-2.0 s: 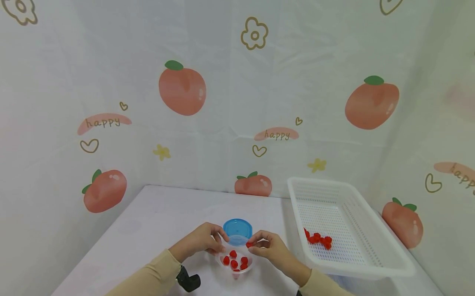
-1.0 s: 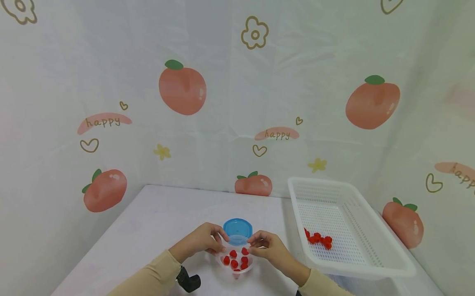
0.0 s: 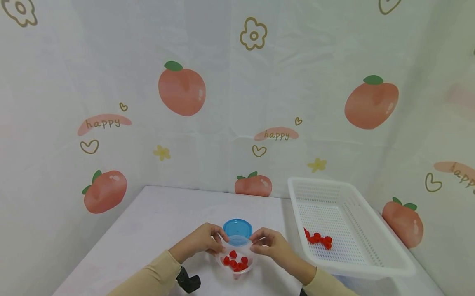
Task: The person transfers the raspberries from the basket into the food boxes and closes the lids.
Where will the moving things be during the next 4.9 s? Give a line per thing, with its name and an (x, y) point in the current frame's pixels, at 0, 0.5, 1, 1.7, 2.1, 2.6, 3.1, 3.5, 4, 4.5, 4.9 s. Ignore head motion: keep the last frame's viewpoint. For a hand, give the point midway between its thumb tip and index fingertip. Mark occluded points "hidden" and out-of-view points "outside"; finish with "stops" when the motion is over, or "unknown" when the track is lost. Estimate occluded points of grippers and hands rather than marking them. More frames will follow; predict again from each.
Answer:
red raspberry: (317, 237) (317, 237) (317, 237) (317, 237) (317, 237) (317, 237) (317, 236) (316, 234) (315, 221) (311, 203) (308, 192)
right hand: (248, 244) (264, 221) (301, 193) (305, 203) (313, 218) (317, 231) (317, 237) (317, 238) (316, 225) (309, 207) (307, 197)

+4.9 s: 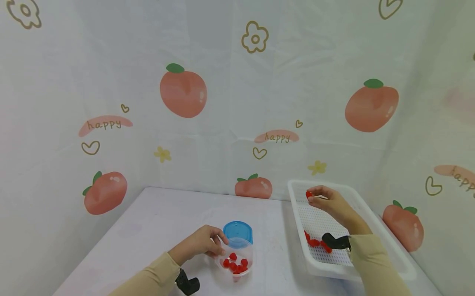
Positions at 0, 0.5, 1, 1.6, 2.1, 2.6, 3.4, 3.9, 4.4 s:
red raspberry: (309, 194) (292, 196) (267, 216) (251, 240) (248, 243) (247, 244) (238, 262) stops
right hand: (307, 199) (291, 200) (264, 219) (247, 242) (245, 246) (244, 247) (245, 247) (246, 240) (271, 209)

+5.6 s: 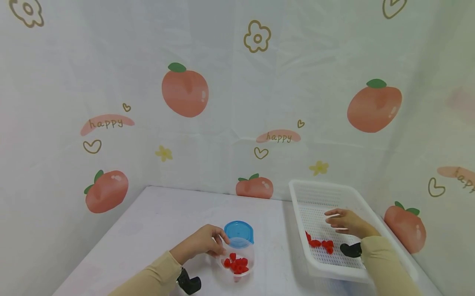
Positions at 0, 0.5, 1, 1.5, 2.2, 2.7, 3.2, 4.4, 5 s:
red raspberry: (330, 243) (330, 243) (330, 243) (330, 243) (327, 222) (327, 195) (318, 185) (261, 226) (252, 242)
right hand: (326, 220) (327, 235) (330, 243) (330, 247) (326, 225) (325, 197) (317, 186) (258, 227) (248, 244)

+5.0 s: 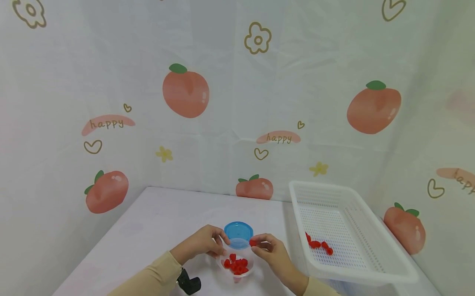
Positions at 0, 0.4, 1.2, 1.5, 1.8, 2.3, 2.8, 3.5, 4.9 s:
red raspberry: (252, 243) (251, 243) (249, 245) (238, 256) stops
right hand: (249, 245) (247, 247) (246, 249) (246, 249) (246, 249) (251, 233) (287, 200) (312, 196) (302, 231)

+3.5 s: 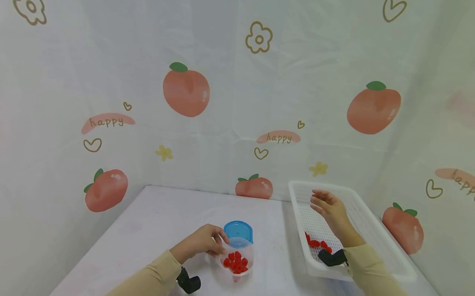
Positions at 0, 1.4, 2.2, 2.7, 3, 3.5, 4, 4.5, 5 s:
red raspberry: (306, 234) (306, 234) (306, 232) (305, 225) (306, 209) (312, 193) (309, 191) (289, 203) (263, 231)
right hand: (311, 196) (302, 230) (302, 238) (303, 230) (304, 214) (309, 195) (306, 194) (286, 206) (260, 233)

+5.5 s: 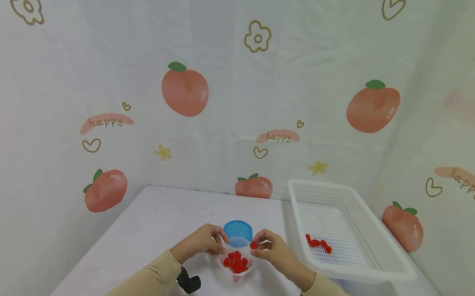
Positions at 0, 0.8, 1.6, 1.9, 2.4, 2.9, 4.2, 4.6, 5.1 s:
red raspberry: (253, 245) (249, 251) (245, 260) stops
red raspberry: (308, 237) (308, 237) (308, 237) (308, 237) (308, 237) (308, 237) (308, 237) (308, 236) (306, 226)
right hand: (249, 249) (245, 255) (246, 252) (251, 241) (284, 202) (310, 201) (307, 241) (308, 242) (307, 230)

